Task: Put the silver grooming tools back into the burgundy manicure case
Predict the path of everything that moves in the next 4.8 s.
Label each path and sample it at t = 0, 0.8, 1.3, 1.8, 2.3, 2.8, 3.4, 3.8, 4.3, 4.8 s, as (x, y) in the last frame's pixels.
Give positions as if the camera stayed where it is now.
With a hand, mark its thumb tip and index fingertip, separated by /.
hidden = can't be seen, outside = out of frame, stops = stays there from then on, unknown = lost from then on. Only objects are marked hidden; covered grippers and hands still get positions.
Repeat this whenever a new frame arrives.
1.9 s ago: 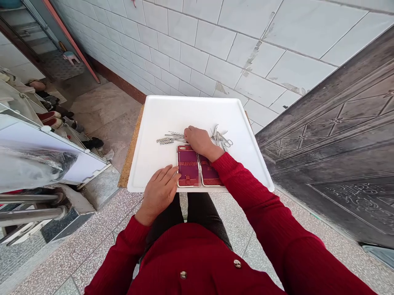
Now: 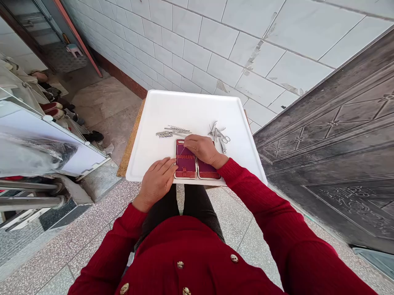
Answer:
slim silver manicure tool: (182, 144) (182, 149) (182, 146) (182, 143) (184, 145) (183, 146) (181, 146) (180, 149) (179, 151) (178, 155)
right hand: (184, 145)/(183, 150) (185, 144)/(184, 147) (186, 143)/(187, 145) (185, 146)/(183, 143) (183, 137)/(185, 141) (178, 136)/(185, 132) (179, 136)/(180, 139) (184, 140)/(177, 142) (181, 144)/(177, 145) (181, 149)/(179, 151)

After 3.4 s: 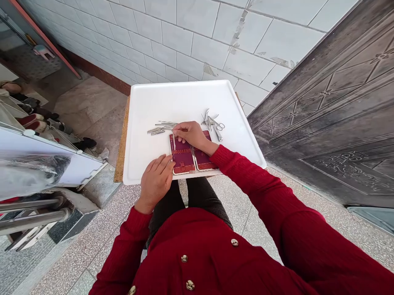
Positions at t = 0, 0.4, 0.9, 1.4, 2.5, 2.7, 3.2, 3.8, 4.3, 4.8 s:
slim silver manicure tool: (174, 142) (174, 145) (173, 148) (173, 152) (172, 148) stops
right hand: (171, 132)/(173, 134) (176, 135)/(170, 138) (175, 140)/(170, 141) (175, 144)/(174, 146) (177, 125)/(175, 130) (178, 125)/(176, 129) (180, 126)/(177, 129) (177, 123)/(174, 128) (175, 121)/(175, 126) (182, 116)/(182, 120)

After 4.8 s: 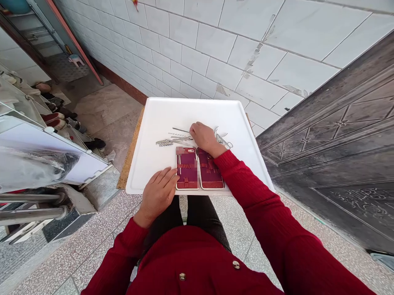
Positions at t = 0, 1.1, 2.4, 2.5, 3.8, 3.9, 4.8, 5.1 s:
flat silver nail file: (182, 130) (182, 132) (182, 131) (182, 131) (180, 130) (183, 132) (185, 152) (183, 152)
right hand: (192, 130)/(191, 134) (188, 135)/(187, 137) (189, 135)/(187, 137) (189, 135)/(188, 137) (189, 136)/(188, 137) (190, 137)/(188, 139) (184, 144)/(186, 141) (179, 144)/(184, 139)

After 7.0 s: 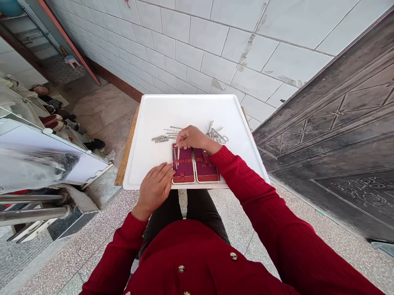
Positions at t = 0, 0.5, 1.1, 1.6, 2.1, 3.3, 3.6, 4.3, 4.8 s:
silver cuticle pusher: (174, 131) (174, 131) (174, 131) (174, 131) (172, 130) (175, 125) (180, 143) (179, 152) (180, 155)
right hand: (176, 147)/(178, 146) (179, 142)/(177, 145) (179, 145)/(175, 149) (181, 140)/(176, 144) (180, 130)/(180, 133) (179, 128)/(177, 130) (176, 144)/(176, 136) (178, 148)/(175, 145) (181, 146)/(176, 148)

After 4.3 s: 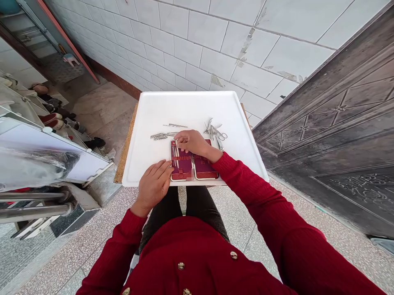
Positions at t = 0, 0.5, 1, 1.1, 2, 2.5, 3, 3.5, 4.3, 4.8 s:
thin silver pick: (174, 133) (174, 133) (174, 133) (174, 133) (174, 129) (174, 127) (180, 134) (178, 146) (179, 152) (179, 155)
right hand: (177, 145)/(174, 143) (180, 143)/(174, 145) (180, 146)/(174, 148) (180, 146)/(174, 148) (178, 132)/(177, 135) (180, 130)/(178, 133) (179, 141)/(174, 125) (177, 147)/(172, 139) (181, 145)/(178, 148) (181, 143)/(178, 146)

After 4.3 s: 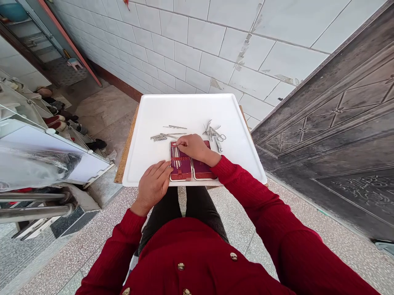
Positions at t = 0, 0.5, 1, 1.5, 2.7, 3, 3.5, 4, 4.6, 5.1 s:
thin silver needle tool: (171, 127) (171, 127) (171, 127) (169, 127) (180, 153) (180, 155) stops
right hand: (181, 146)/(177, 149) (181, 145)/(177, 147) (176, 125)/(174, 128) (175, 128)/(172, 128) (181, 147)/(176, 147) (182, 146)/(176, 151) (182, 147)/(179, 151) (180, 132)/(178, 137) (182, 125)/(180, 126) (180, 128)/(179, 126)

